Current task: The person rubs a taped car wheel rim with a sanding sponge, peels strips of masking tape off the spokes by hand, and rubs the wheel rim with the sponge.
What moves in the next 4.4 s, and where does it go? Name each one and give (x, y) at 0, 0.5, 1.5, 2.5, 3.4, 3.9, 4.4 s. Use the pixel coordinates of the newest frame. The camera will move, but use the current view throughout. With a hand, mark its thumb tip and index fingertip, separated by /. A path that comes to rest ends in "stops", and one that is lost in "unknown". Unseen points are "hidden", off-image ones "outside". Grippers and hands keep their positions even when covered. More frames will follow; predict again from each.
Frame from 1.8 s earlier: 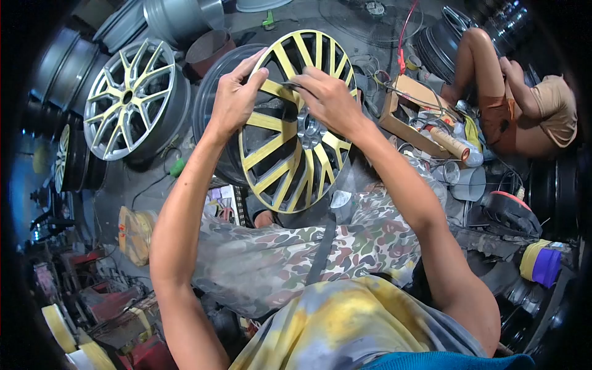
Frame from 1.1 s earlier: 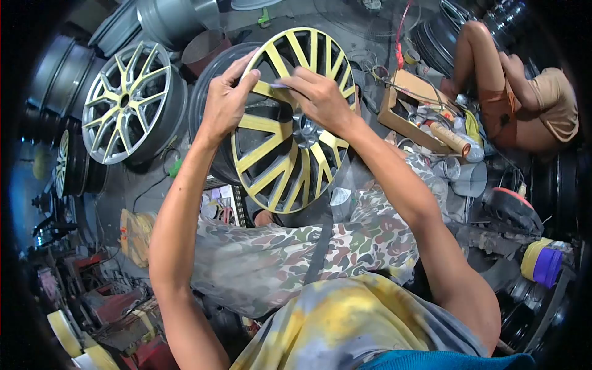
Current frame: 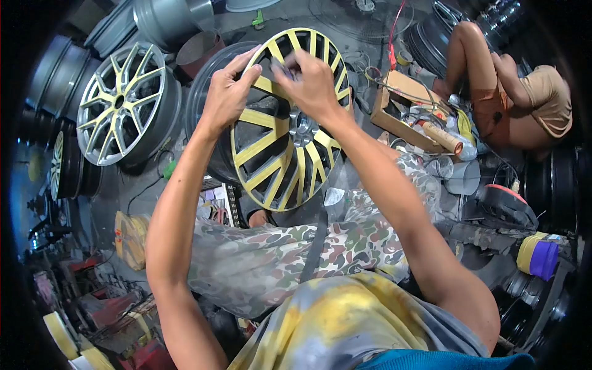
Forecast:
small purple sanding sponge: (281, 68) (276, 58) (310, 37) (313, 51) (317, 58) (317, 60) (344, 59)
right hand: (275, 70)/(290, 69) (269, 61)/(285, 59) (302, 37)/(313, 34) (306, 54)/(317, 58) (308, 56)/(320, 54) (310, 53)/(321, 49) (333, 57)/(339, 63)

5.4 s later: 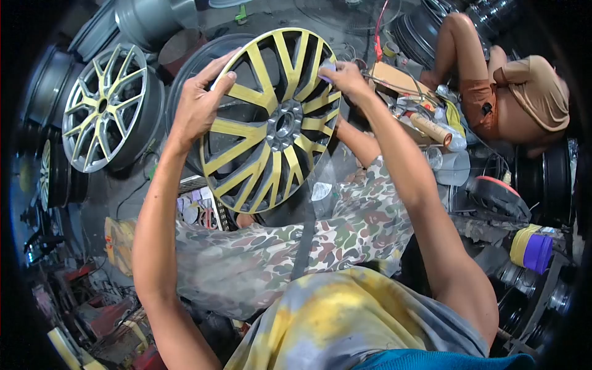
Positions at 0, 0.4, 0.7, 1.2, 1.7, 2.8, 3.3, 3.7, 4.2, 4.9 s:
black wheel rim with yellow tape: (265, 130) (265, 132) (263, 130) (264, 131) (265, 132) (259, 133) (260, 128) (255, 127) (259, 120) (268, 114)
small purple sanding sponge: (327, 70) (336, 59) (337, 60) (342, 58) (334, 72) (328, 74) (328, 68) (342, 150) (320, 140) (337, 91)
left hand: (233, 71)/(239, 51) (233, 72)/(239, 52) (233, 71)/(239, 53) (234, 73)/(241, 53) (238, 74)/(245, 53) (230, 69)/(238, 50) (225, 68)/(232, 50) (217, 65)/(212, 52) (197, 114)/(183, 136) (208, 107)/(190, 132)
right hand: (317, 66)/(322, 69) (327, 56)/(335, 61) (327, 55)/(332, 62) (332, 51)/(338, 62) (327, 64)/(332, 71) (319, 70)/(329, 70) (320, 62)/(327, 65) (338, 139)/(337, 144) (315, 135)/(320, 132) (330, 85)/(333, 91)

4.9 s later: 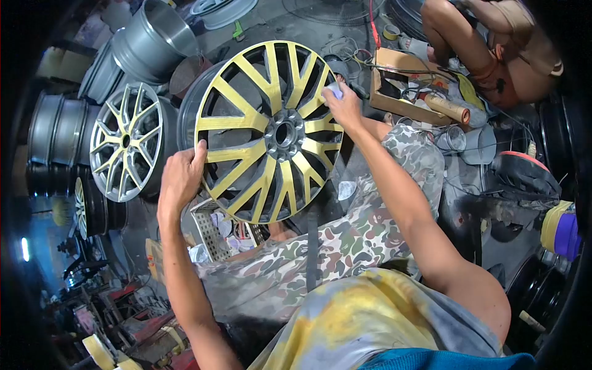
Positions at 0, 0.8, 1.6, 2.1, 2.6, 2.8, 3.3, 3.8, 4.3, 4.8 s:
black wheel rim with yellow tape: (265, 130) (252, 139) (249, 143) (248, 146) stops
small purple sanding sponge: (334, 91) (335, 79) (339, 76) (336, 75) (325, 91) (316, 102) (314, 105) (329, 101) (338, 69) (299, 88)
left hand: (203, 140)/(195, 163) (205, 101)/(202, 89) (207, 100)/(207, 90) stops
right hand: (324, 87)/(331, 91) (322, 74)/(330, 79) (328, 71)/(336, 76) (324, 74)/(334, 79) (315, 87)/(325, 92) (307, 101)/(317, 103) (305, 104)/(316, 106) (322, 95)/(332, 104) (326, 65)/(337, 72) (289, 87)/(303, 88)

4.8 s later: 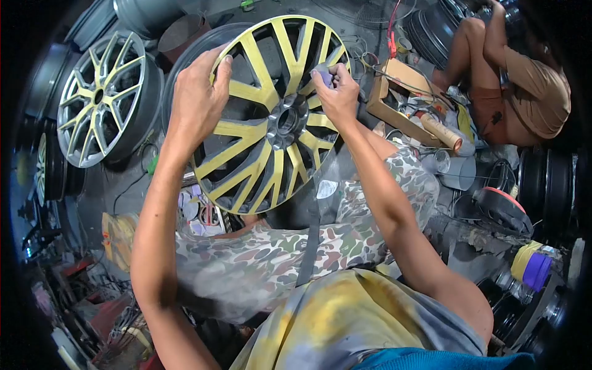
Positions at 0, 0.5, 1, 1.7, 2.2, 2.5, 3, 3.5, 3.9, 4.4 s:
black wheel rim with yellow tape: (265, 128) (265, 130) (263, 131) (265, 130) (262, 132) (261, 133) (259, 131) (260, 128) (259, 127) (255, 115)
small purple sanding sponge: (323, 75) (316, 79) (320, 83) (338, 47) (337, 48) (331, 59) (324, 67) (346, 54) (329, 87) (321, 156)
left hand: (231, 59)/(231, 46) (232, 58)/(232, 45) (231, 59)/(231, 45) (237, 54)/(236, 41) (232, 52)/(233, 39) (231, 56)/(232, 42) (225, 54)/(226, 42) (226, 53)/(227, 40) (226, 47)/(224, 36) (188, 131)/(175, 134)
right hand: (314, 71)/(326, 77) (310, 74)/(321, 78) (310, 78)/(321, 86) (329, 37)/(337, 43) (328, 42)/(332, 48) (321, 52)/(330, 57) (314, 63)/(327, 65) (335, 50)/(342, 56) (321, 86)/(333, 88) (317, 152)/(323, 153)

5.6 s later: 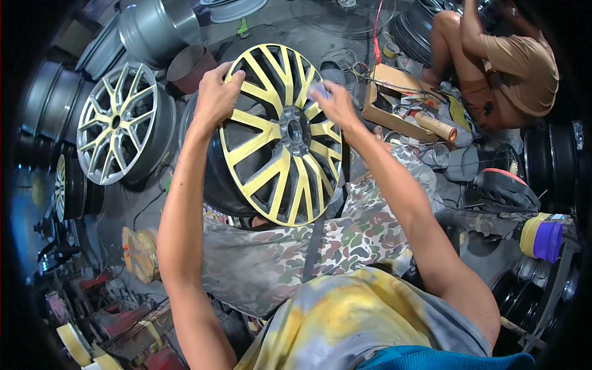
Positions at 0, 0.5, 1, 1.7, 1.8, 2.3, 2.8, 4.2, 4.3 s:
black wheel rim with yellow tape: (278, 130) (275, 134) (274, 135) (274, 139) (276, 139) (278, 138) (277, 139) stops
small purple sanding sponge: (317, 91) (305, 77) (305, 78) (308, 76) (307, 60) (313, 64) (314, 61) (300, 58) (302, 62)
right hand: (310, 92)/(318, 90) (299, 85)/(305, 80) (298, 83)/(307, 79) (299, 76)/(311, 77) (299, 57)/(310, 60) (306, 62)/(314, 66) (307, 57)/(315, 61) (291, 54)/(303, 57) (292, 59)/(303, 63)

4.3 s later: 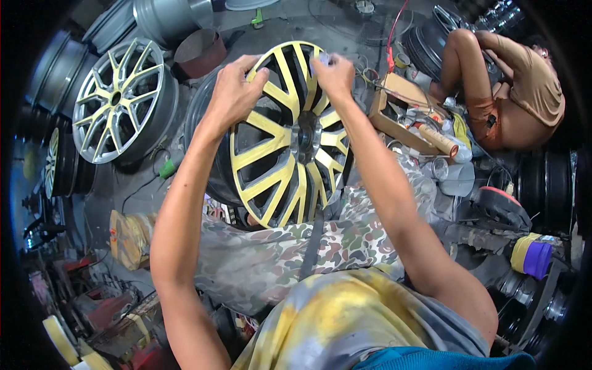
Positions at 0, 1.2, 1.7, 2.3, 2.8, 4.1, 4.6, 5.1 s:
small purple sanding sponge: (322, 60) (319, 68) (319, 61) (305, 92) (308, 102) (308, 56) (317, 78) (309, 73)
right hand: (313, 56)/(322, 61) (311, 67)/(320, 65) (313, 63)/(324, 62) (297, 91)/(310, 92) (300, 102)/(311, 102) (299, 51)/(310, 58) (306, 68)/(316, 71) (301, 68)/(314, 69)

